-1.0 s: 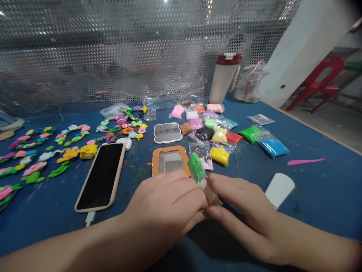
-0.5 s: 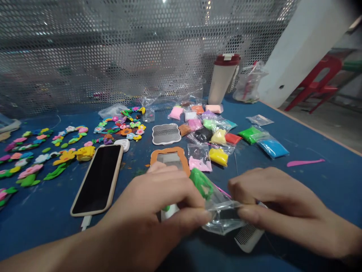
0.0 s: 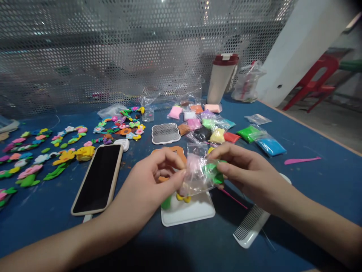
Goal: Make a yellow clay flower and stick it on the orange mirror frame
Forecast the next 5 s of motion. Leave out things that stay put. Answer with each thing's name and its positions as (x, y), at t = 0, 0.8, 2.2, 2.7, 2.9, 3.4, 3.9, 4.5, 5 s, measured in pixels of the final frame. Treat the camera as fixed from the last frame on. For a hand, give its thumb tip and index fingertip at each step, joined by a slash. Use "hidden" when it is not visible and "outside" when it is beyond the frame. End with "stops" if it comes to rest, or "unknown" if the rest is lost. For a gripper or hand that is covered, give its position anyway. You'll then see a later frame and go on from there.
clear bag of green clay: (203, 175) (204, 192) (206, 157) (228, 144) (228, 144) (231, 153) (201, 180) (198, 182) (204, 187)
small green clay piece: hidden hidden (173, 158) (171, 156) (169, 158) (164, 160) (169, 171) (174, 182) hidden
left hand: (190, 171)/(184, 173) (208, 200)/(194, 185) (179, 146)/(180, 157) (186, 157)/(182, 163) (175, 157)/(183, 156) (179, 160)/(183, 166) (194, 164)/(191, 180) (204, 186)/(191, 195) (207, 194)/(207, 189)
right hand: (214, 168)/(208, 161) (197, 184)/(202, 189) (212, 152)/(206, 156) (231, 138)/(228, 139) (230, 140)/(224, 138) (232, 147)/(228, 144) (207, 173)/(205, 160) (200, 176)/(205, 177) (204, 171)/(208, 175)

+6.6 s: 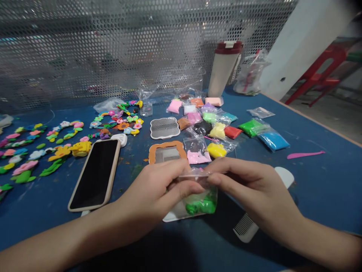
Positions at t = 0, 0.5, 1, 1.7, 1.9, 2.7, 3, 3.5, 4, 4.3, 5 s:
clear bag of green clay: (199, 195) (222, 246) (196, 193) (195, 183) (195, 193) (244, 152) stops
small green clay piece: hidden hidden hidden (166, 167) (167, 176) (172, 161) (174, 156) (173, 155) (172, 154) hidden hidden
left hand: (201, 181)/(184, 196) (207, 229)/(188, 252) (190, 173)/(191, 193) (194, 166)/(189, 181) (196, 175)/(190, 192) (185, 152)/(187, 173) (180, 151)/(187, 151) (178, 150)/(182, 152) (182, 155)/(184, 156) (182, 153)/(185, 163) (172, 142)/(174, 147)
right hand: (204, 178)/(204, 190) (218, 220)/(216, 239) (206, 175)/(202, 185) (207, 168)/(206, 172) (204, 176)/(209, 184) (238, 135)/(249, 140) (237, 129)/(237, 128) (218, 197)/(207, 199) (210, 182)/(204, 186) (211, 175)/(202, 177) (170, 102)/(171, 98)

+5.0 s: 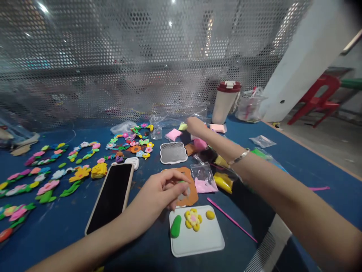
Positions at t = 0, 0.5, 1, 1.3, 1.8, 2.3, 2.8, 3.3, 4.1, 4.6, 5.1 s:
small green clay piece: hidden hidden (174, 194) (168, 197) (176, 221) (179, 222) (176, 225) (207, 239) (219, 230) (215, 229) (213, 223)
bag of pale lime clay: (183, 126) (184, 118) (217, 210) (218, 199) stops
left hand: (189, 183)/(189, 186) (166, 157)/(168, 170) (182, 196)/(183, 191) (178, 203)/(175, 195) (181, 220)/(181, 220) (182, 227)/(185, 220) (183, 228)/(182, 229) (210, 241)/(215, 239) (216, 238)/(211, 213) (216, 233)/(209, 220) (212, 227)/(211, 216)
right hand: (180, 131)/(181, 127) (187, 123)/(184, 122) (227, 198)/(212, 200) (230, 193)/(212, 183) (266, 182)/(250, 162) (249, 187)/(236, 172) (241, 185)/(233, 177) (226, 224)/(213, 207) (223, 231)/(213, 223) (222, 231)/(210, 223) (222, 224)/(210, 210)

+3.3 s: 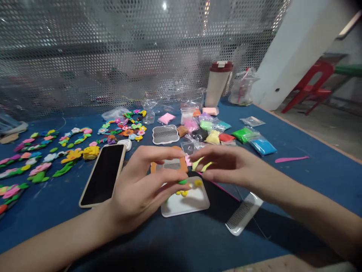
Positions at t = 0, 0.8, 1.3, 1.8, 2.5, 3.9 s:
small green clay piece: (183, 181) (196, 178) (194, 180) (192, 174) (192, 178) (191, 179)
left hand: (185, 184)/(190, 181) (194, 185)/(191, 166) (194, 183)/(189, 175) (190, 177)/(191, 170) (190, 177)/(191, 173) (189, 180)/(184, 171)
right hand: (203, 173)/(193, 161) (201, 180)/(191, 173) (201, 181)/(189, 175) (200, 176)/(189, 162) (193, 180)/(189, 170) (200, 173)/(188, 176)

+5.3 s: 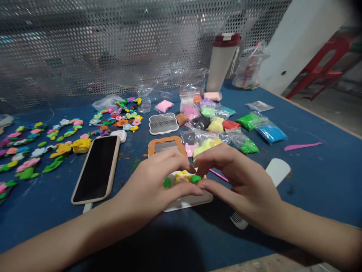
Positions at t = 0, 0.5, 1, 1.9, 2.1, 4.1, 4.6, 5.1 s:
small green clay piece: (195, 179) (198, 174) (196, 173) (193, 170) (193, 169) (189, 179) (188, 175) (183, 174)
left hand: (201, 190)/(193, 181) (198, 173)/(193, 185) (201, 176)/(202, 184) (186, 172)/(194, 173) (185, 171)/(192, 173) (195, 171)/(201, 195) (191, 170)/(197, 184) (185, 167)/(191, 183)
right hand: (201, 183)/(198, 167) (199, 184)/(193, 170) (204, 175)/(191, 170) (206, 176)/(189, 167) (203, 176)/(188, 163) (304, 139)/(300, 143) unknown

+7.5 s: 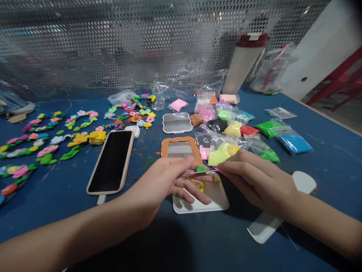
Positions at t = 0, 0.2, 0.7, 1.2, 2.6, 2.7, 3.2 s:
small green clay piece: (201, 169) (200, 171) (200, 172) (201, 170) (214, 188) (215, 189) (216, 191)
pink plastic sculpting knife: (214, 172) (212, 173) (226, 165) (265, 178) (267, 176) (269, 174) (284, 184)
left hand: (200, 157)/(214, 171) (200, 157)/(213, 175) (203, 164)/(217, 178) (203, 161)/(216, 178) (218, 182)/(225, 191) (220, 185)/(228, 193) (223, 187)/(231, 196)
right hand: (227, 172)/(218, 172) (229, 173)/(218, 174) (237, 169)/(227, 169) (241, 179)/(235, 171) (243, 178)/(238, 183) (246, 177)/(241, 183) (251, 187)/(246, 191)

